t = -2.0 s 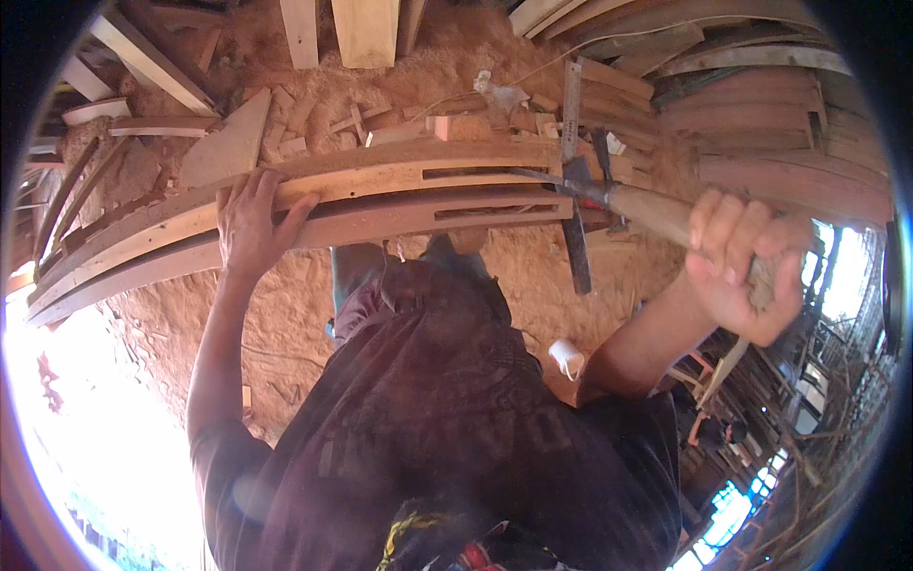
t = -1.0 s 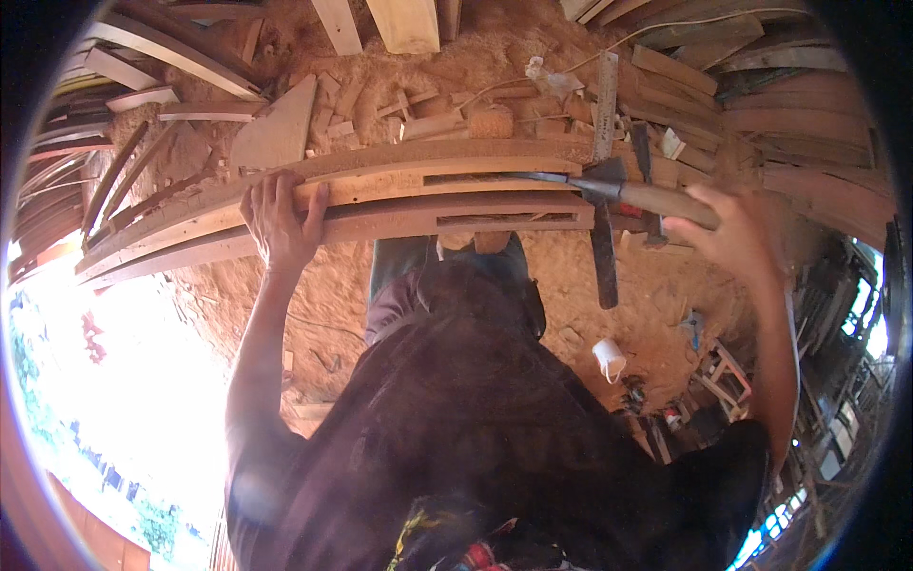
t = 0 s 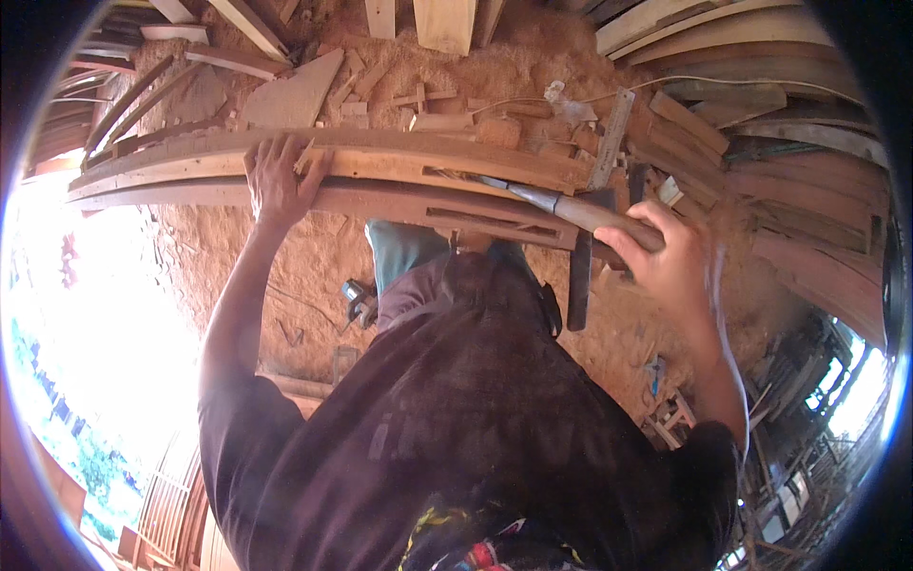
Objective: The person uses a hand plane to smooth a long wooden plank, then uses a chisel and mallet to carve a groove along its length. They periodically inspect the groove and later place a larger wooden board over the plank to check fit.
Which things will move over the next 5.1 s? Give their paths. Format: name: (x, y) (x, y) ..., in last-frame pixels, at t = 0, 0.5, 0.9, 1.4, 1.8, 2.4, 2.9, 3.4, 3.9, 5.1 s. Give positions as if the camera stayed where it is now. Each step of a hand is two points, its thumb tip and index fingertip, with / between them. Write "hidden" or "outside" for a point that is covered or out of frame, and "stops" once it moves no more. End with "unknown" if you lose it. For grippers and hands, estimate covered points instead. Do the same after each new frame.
long chisel with wooden handle: (564, 207) (547, 189) (591, 204) (586, 204) (637, 241) (586, 206) (565, 201) (554, 197) (573, 205) (574, 198)
right hand: (602, 227)/(634, 217) (531, 189)/(576, 191) (586, 214)/(619, 196) (612, 232)/(637, 216) (640, 263)/(685, 251) (591, 220)/(626, 209) (563, 217)/(605, 198) (538, 208)/(575, 195) (575, 216)/(605, 205) (578, 210)/(628, 208)

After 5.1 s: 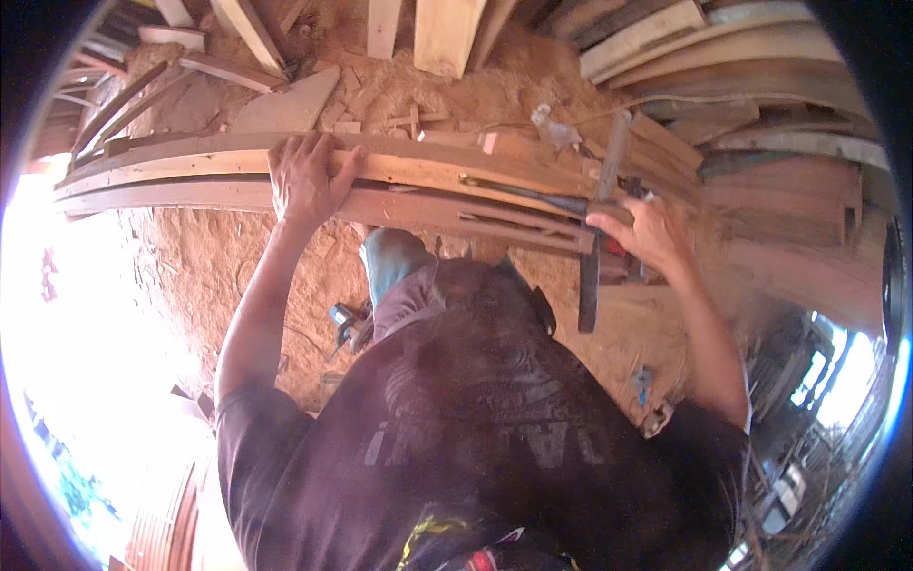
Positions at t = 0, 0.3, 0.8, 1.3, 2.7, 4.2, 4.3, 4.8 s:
long chisel with wooden handle: (582, 206) (586, 205) (585, 208) (588, 206) (617, 205) (583, 216) (589, 217) (573, 203)
left hand: (356, 148)/(331, 142) (373, 160)/(353, 143) (460, 186)/(462, 174) (460, 177)/(457, 168) (407, 157)/(396, 129) (403, 152)/(393, 157) stops
right hand: (590, 215)/(629, 213) (598, 221)/(632, 217) (593, 220)/(631, 214) (595, 222)/(626, 210) (638, 226)/(645, 228) (621, 240)/(631, 214) (623, 238)/(631, 214) (573, 218)/(591, 205)

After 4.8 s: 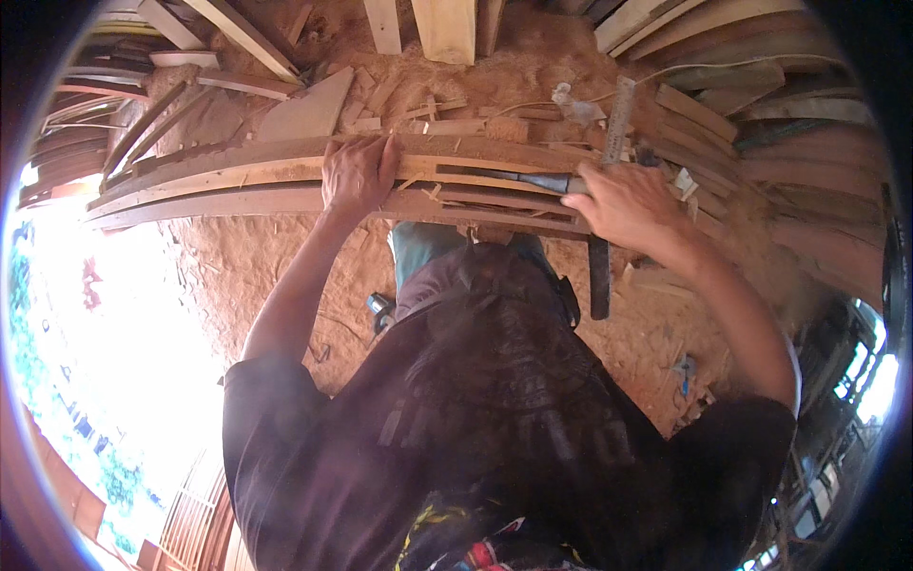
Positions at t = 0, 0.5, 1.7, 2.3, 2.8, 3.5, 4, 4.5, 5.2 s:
long chisel with wooden handle: (571, 184) (580, 143) hidden (259, 148) (387, 169) (467, 201) (425, 205) (435, 170) (455, 180)
hatchet with dark handle: (599, 260) (599, 260) hidden (602, 242) (621, 228) (869, 331) (612, 131) hidden (630, 105)
left hand: (394, 141)/(392, 147) (390, 152)/(379, 131) (438, 186)/(422, 196) (372, 81)/(338, 121) (455, 136)/(432, 157) (499, 135)/(499, 123) (484, 122)/(478, 122) (497, 107)/(490, 105) (508, 112)/(494, 110)
right hand: (570, 199)/(593, 185) (633, 195)/(654, 167) (312, 237)/(299, 195) (593, 264)/(617, 250) (601, 268)/(614, 264) (733, 236)/(755, 227) (638, 174)/(667, 141) unknown

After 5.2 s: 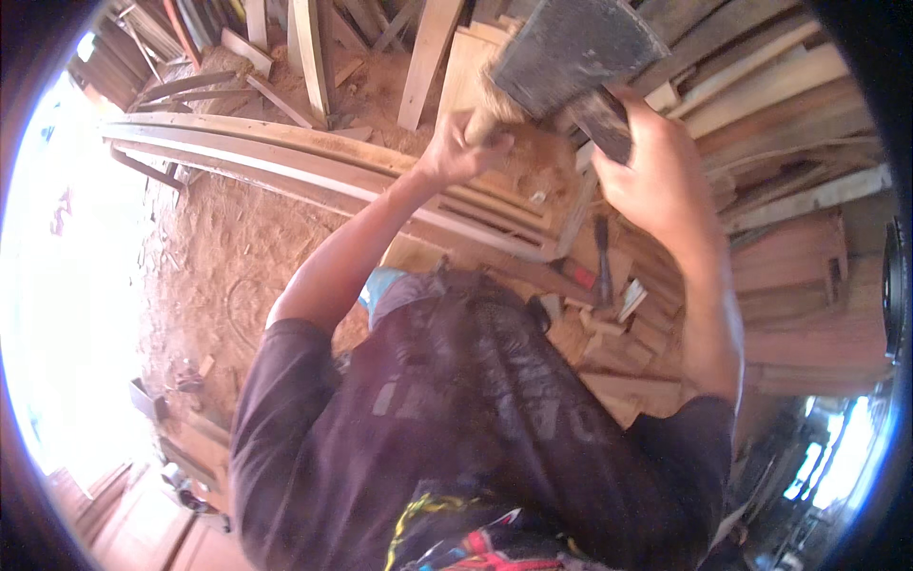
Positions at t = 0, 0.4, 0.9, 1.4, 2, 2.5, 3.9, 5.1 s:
long chisel with wooden handle: (482, 126) (477, 125) (477, 126) (447, 118) (555, 163) (583, 254) (557, 206) (560, 268)
hatchet with dark handle: (588, 89) (681, 123) (574, 286) stops
left hand: (508, 139)/(498, 140) (493, 141)/(484, 138) (509, 158)/(502, 149) (372, 166)/(358, 137) (378, 167)/(357, 152) (366, 167)/(346, 156) (374, 162)/(355, 151) (361, 152)/(347, 146)
right hand: (592, 148)/(606, 123) (638, 136)/(649, 138) (558, 290)/(563, 291) (610, 65)/(519, 58) (593, 124)/(601, 120) (623, 260)/(631, 245) (549, 197)/(562, 207) (555, 266)/(565, 257)

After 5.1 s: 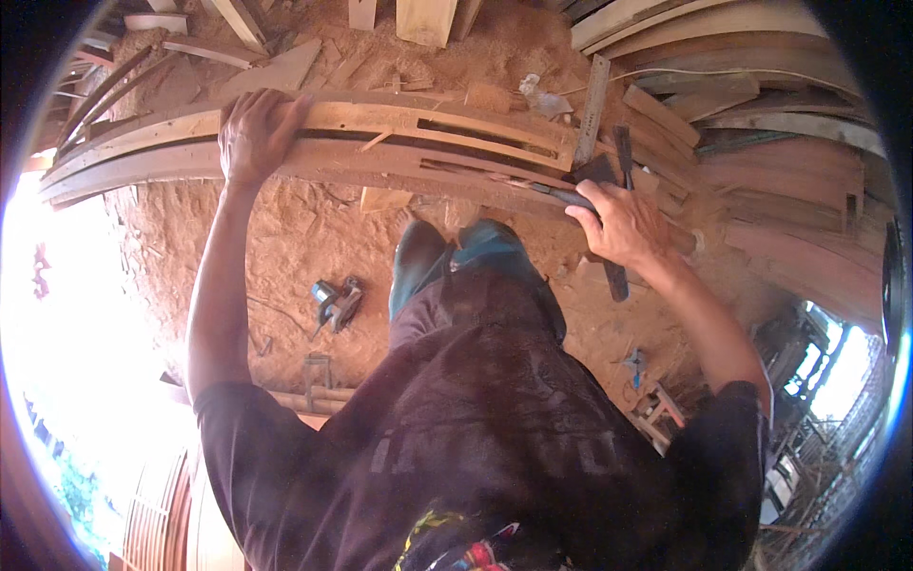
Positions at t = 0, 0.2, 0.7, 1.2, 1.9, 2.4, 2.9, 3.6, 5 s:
long chisel with wooden handle: (578, 200) (590, 198) (584, 187) (628, 117) (613, 214) (604, 215) (627, 228) (620, 228) (620, 237)
left hand: (300, 100)/(281, 97) (306, 100)/(281, 90) (304, 97)/(281, 92) (292, 95)/(280, 90) (439, 184)/(439, 175) (347, 112)/(324, 90) (335, 113)/(314, 92) stops
right hand: (575, 208)/(586, 192) (586, 209)/(601, 188) (569, 206)/(601, 189) (653, 165)/(667, 145) (620, 232)/(630, 199) (643, 251)/(638, 202) (677, 273)/(673, 220) (690, 288)/(670, 239) (700, 300)/(663, 249)

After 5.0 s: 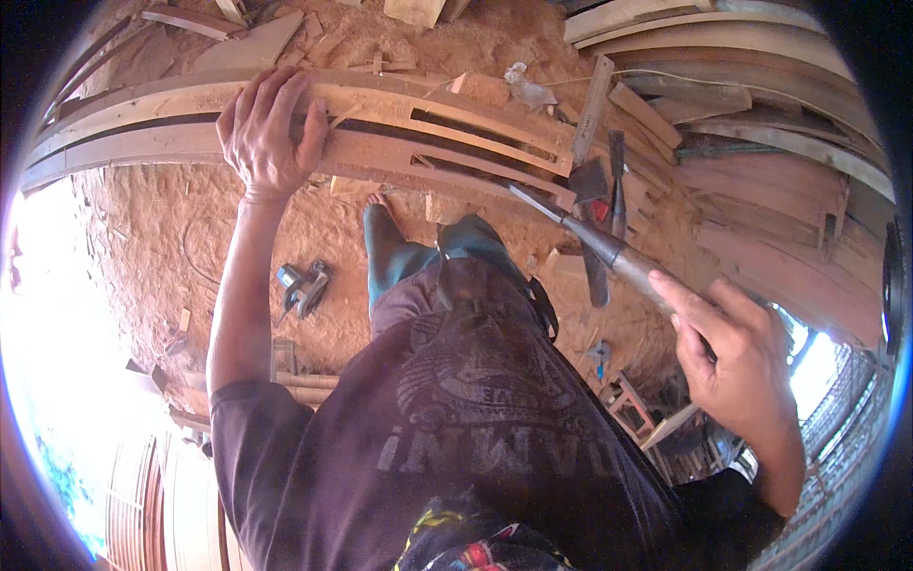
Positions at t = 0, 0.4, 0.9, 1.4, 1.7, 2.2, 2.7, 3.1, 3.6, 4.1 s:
long chisel with wooden handle: (616, 256) (609, 227) (633, 259) (613, 225) (610, 228) (640, 248) (571, 211) (553, 205) (603, 142) (630, 226)
right hand: (694, 332)/(665, 280) (657, 268)/(640, 223) (707, 354)/(692, 303) (664, 281)/(664, 238) (654, 276)/(659, 228) (718, 323)/(717, 274) (628, 231)/(625, 218) (580, 224)/(591, 207) (636, 184)/(628, 193) (638, 236)/(647, 238)

